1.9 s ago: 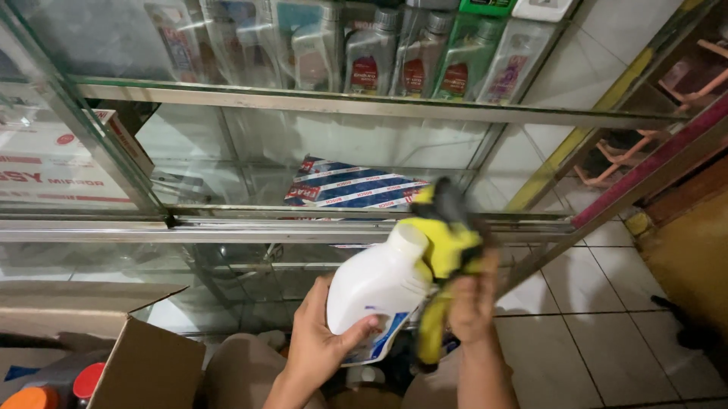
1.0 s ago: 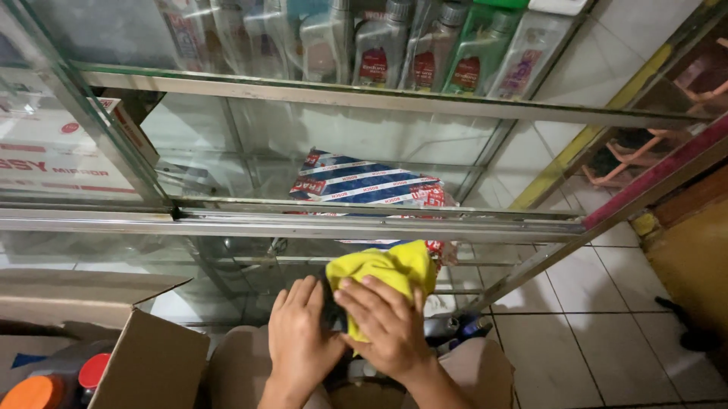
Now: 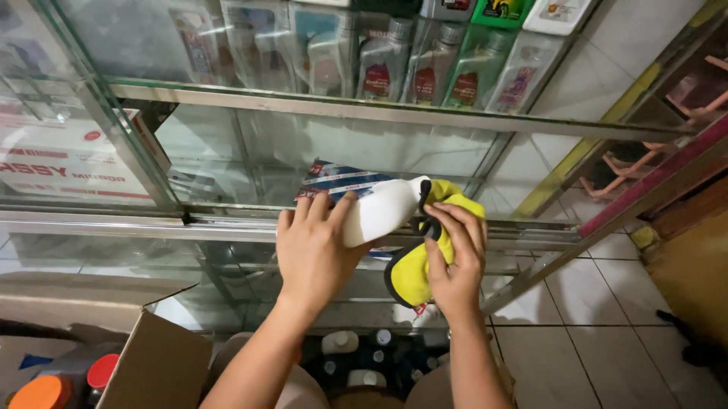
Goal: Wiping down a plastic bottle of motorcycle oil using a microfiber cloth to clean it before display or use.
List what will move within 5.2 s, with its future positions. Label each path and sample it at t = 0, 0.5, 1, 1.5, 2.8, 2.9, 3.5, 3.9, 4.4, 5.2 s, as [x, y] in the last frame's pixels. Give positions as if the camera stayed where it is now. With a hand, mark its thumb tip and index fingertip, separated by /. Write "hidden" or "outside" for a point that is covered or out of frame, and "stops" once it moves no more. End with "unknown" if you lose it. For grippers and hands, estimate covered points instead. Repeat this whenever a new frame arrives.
yellow and grey microfiber cloth: [432, 239] [413, 241] [414, 241] [414, 238] [418, 220] [419, 224] [415, 231] [417, 218] [419, 217] [416, 233]
left hand: [369, 238]/[349, 190] [364, 238]/[362, 197] [372, 244]/[361, 203] [371, 235]/[359, 199] [385, 237]/[358, 209] [384, 236]/[359, 210] [376, 241]/[359, 208] [380, 240]/[357, 207] [387, 236]/[354, 209] [370, 232]/[353, 205]
right hand: [427, 242]/[427, 209] [395, 256]/[390, 229] [399, 262]/[395, 227] [399, 258]/[394, 223] [401, 232]/[398, 198] [402, 233]/[400, 200] [395, 249]/[391, 217] [393, 233]/[387, 201] [401, 228]/[399, 196] [393, 249]/[390, 214]

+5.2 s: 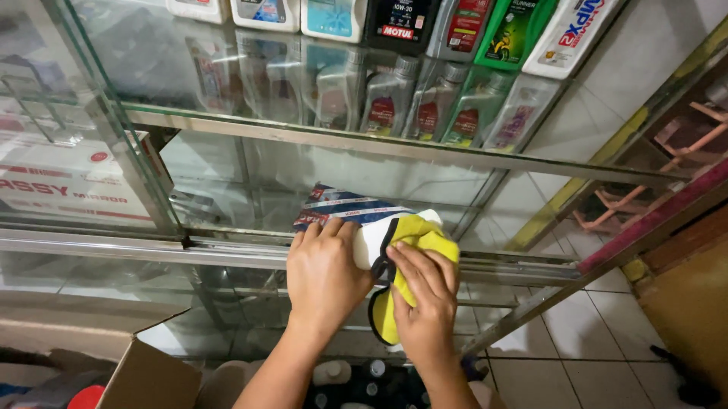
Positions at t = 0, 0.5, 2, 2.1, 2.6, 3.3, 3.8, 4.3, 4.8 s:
white Shell Helix oil bottle: [367, 244] [364, 245] [333, 283] [329, 285] [356, 313] [347, 268] [346, 258] [353, 280] [348, 270]
yellow and grey microfiber cloth: [415, 267] [405, 252] [380, 363] [368, 380] [401, 333] [390, 291] [376, 349] [399, 328] [380, 367]
left hand: [370, 263]/[354, 236] [361, 266]/[354, 238] [296, 293]/[311, 302] [296, 293]/[309, 288] [331, 315]/[334, 301] [344, 291]/[324, 271] [326, 270]/[317, 258] [332, 290]/[328, 268] [325, 283]/[314, 261]
right hand: [393, 282]/[390, 247] [376, 276]/[372, 241] [378, 330]/[380, 285] [372, 346]/[392, 294] [418, 277]/[403, 298] [373, 265]/[396, 227] [380, 307]/[391, 281] [393, 279]/[398, 252] [361, 343]/[381, 296]

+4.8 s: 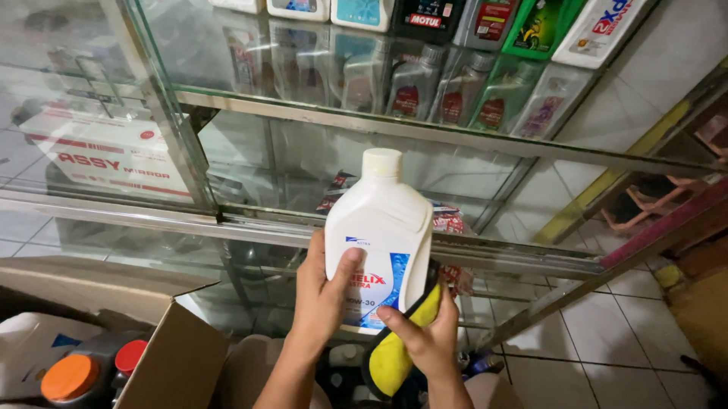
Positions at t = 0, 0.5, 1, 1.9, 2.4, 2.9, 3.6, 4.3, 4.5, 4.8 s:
white Shell Helix oil bottle: [378, 244] [363, 249] [361, 275] [363, 295] [362, 289] [363, 282] [402, 263] [379, 258] [385, 265] [391, 273]
yellow and grey microfiber cloth: [403, 339] [394, 334] [490, 239] [417, 275] [376, 306] [398, 305] [445, 338] [470, 299] [410, 324] [414, 311]
left hand: [356, 255]/[346, 235] [395, 304]/[331, 226] [336, 301]/[355, 265] [301, 295]/[333, 274] [303, 307]/[328, 283] [337, 301]/[356, 271] [387, 307]/[359, 240] [392, 316]/[371, 263] [386, 329]/[366, 255] [389, 332]/[375, 260]
right hand: [386, 314]/[407, 273] [366, 333]/[409, 278] [525, 245]/[530, 240] [393, 293]/[403, 265] [343, 354]/[348, 314] [376, 323]/[400, 281] [432, 360]/[434, 290] [475, 338]/[476, 302] [403, 319]/[432, 280] [396, 317]/[415, 278]

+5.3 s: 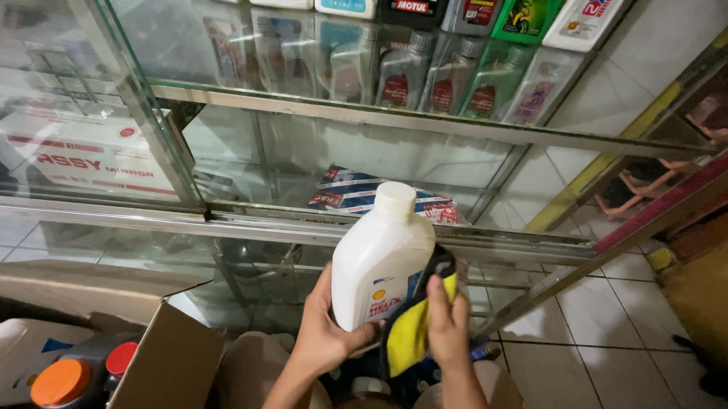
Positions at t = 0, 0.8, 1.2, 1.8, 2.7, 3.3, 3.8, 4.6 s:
white Shell Helix oil bottle: [379, 273] [390, 283] [374, 274] [387, 272] [367, 249] [348, 266] [363, 279] [341, 260]
yellow and grey microfiber cloth: [416, 316] [430, 261] [407, 249] [429, 285] [381, 347] [388, 331] [407, 301] [437, 306]
left hand: [374, 331]/[362, 259] [365, 334]/[367, 268] [352, 325]/[347, 258] [367, 327]/[361, 264] [375, 304]/[366, 273] [345, 296]/[348, 267] [368, 322]/[366, 276] [323, 282]/[333, 261]
right hand: [436, 282]/[423, 300] [446, 229]/[453, 213] [385, 260]/[386, 233] [414, 297]/[444, 261] [382, 327]/[403, 277] [368, 353]/[374, 340] [399, 287]/[408, 244] [439, 326]/[432, 312]

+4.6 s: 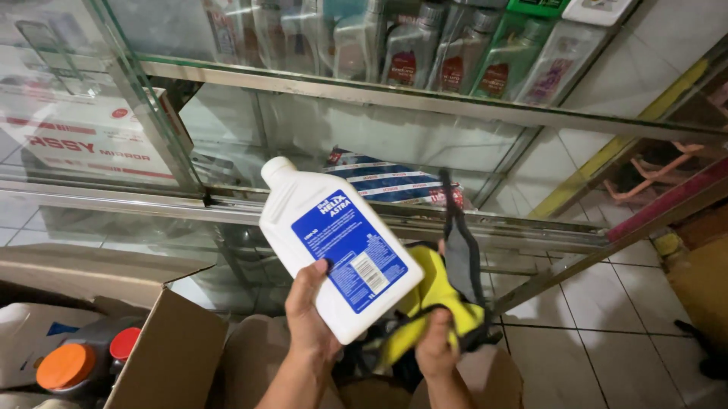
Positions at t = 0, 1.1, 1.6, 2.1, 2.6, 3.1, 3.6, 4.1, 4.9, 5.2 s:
white Shell Helix oil bottle: [339, 250] [335, 267] [342, 274] [331, 272] [333, 269] [338, 263] [329, 249] [389, 244] [370, 232] [371, 230]
yellow and grey microfiber cloth: [438, 295] [428, 288] [432, 322] [435, 315] [431, 313] [425, 319] [401, 322] [405, 338] [445, 310] [486, 257]
left hand: [320, 272]/[331, 250] [335, 295]/[340, 267] [357, 325]/[343, 283] [353, 332]/[325, 272] [351, 317]/[337, 278] [349, 310]/[334, 266] [346, 285]/[331, 252] [387, 337]/[366, 229] [372, 282]/[355, 234] [365, 269]/[352, 229]
right hand: [440, 316]/[432, 302] [418, 301]/[410, 295] [414, 320]/[404, 291] [393, 357]/[401, 300] [433, 300]/[421, 276] [424, 296]/[423, 303] [407, 322]/[386, 312] [368, 359]/[420, 263] [450, 286]/[455, 275] [482, 261]/[519, 226]

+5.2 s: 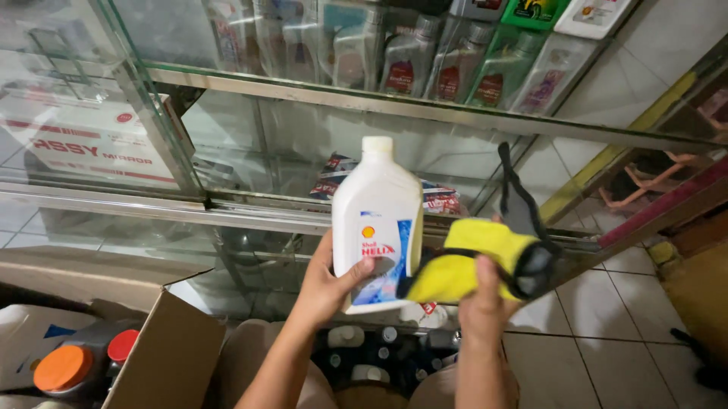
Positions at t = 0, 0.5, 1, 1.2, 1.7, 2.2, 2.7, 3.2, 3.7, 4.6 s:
white Shell Helix oil bottle: [377, 229] [372, 240] [376, 246] [381, 252] [372, 251] [397, 269] [394, 262] [371, 252] [361, 245] [338, 259]
yellow and grey microfiber cloth: [487, 256] [387, 262] [391, 256] [408, 272] [402, 323] [436, 285] [408, 247] [412, 322] [413, 336] [402, 318]
left hand: [371, 267]/[358, 229] [357, 280]/[352, 246] [369, 283]/[362, 258] [385, 291]/[370, 264] [355, 278]/[354, 248] [394, 313]/[383, 259] [386, 308]/[375, 266] [361, 291]/[350, 246] [354, 291]/[341, 248] [356, 291]/[338, 254]
right hand: [483, 260]/[518, 227] [361, 304]/[373, 243] [366, 267]/[371, 224] [403, 239]/[413, 207] [398, 292]/[404, 275] [431, 256]/[444, 221] [378, 283]/[368, 248] [411, 287]/[406, 270] [393, 317]/[402, 283] [382, 322]/[405, 318]

